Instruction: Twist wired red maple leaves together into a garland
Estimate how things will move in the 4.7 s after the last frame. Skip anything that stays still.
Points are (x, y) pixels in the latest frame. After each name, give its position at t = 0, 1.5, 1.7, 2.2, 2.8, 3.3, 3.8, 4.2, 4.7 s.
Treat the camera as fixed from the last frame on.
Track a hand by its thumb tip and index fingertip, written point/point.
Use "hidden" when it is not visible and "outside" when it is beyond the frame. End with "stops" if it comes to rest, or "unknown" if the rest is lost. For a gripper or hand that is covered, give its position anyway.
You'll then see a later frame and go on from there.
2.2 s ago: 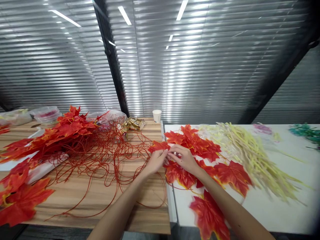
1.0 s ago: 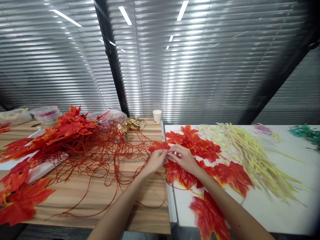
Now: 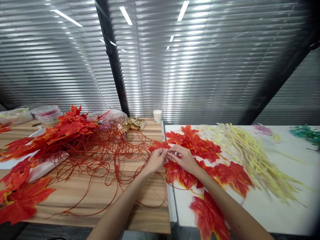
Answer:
left hand: (168, 149)/(169, 157) (169, 148)/(169, 154) (169, 148)/(169, 154) (166, 144)/(168, 154) (163, 143)/(168, 153) (165, 144)/(168, 153) (168, 146)/(170, 153) (171, 149)/(173, 154) (172, 149)/(174, 154)

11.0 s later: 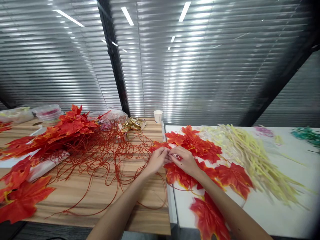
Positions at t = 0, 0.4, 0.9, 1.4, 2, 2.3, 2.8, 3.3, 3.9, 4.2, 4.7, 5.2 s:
red-orange maple leaf: (27, 199) (27, 199) (27, 199) (27, 199) (27, 199) (27, 199) (6, 213) (39, 181) (151, 124) (162, 129) (161, 140) (165, 143)
left hand: (170, 149)/(171, 154) (170, 149)/(170, 154) (169, 148)/(170, 154) (169, 147)/(171, 152) (174, 154)/(177, 156) (167, 165)/(170, 156) (47, 185)/(27, 176) (31, 180)/(34, 173) (147, 133)/(137, 120) (160, 129)/(155, 126) (157, 134)/(154, 133) (154, 131)/(162, 133)
right hand: (173, 155)/(169, 156) (172, 156)/(169, 156) (172, 156)/(167, 154) (172, 156)/(169, 156) (174, 154)/(171, 153) (174, 154)/(171, 153) (175, 153)/(172, 153) (175, 154)/(173, 154) (175, 152)/(171, 150) (176, 147)/(173, 146) (174, 149)/(173, 148) (176, 146)/(174, 147)

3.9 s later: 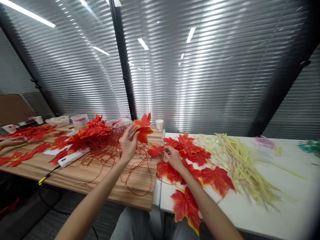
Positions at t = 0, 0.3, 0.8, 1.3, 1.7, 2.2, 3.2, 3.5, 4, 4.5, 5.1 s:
red-orange maple leaf: (143, 128) (156, 133) (155, 142) (156, 144) (154, 146) (159, 135) (164, 137) stops
left hand: (139, 133)/(134, 125) (153, 132)/(150, 131) (151, 136)/(150, 137) (148, 134)/(155, 137) (153, 137)/(155, 138) (161, 144)/(163, 144) (162, 148)/(167, 147) stops

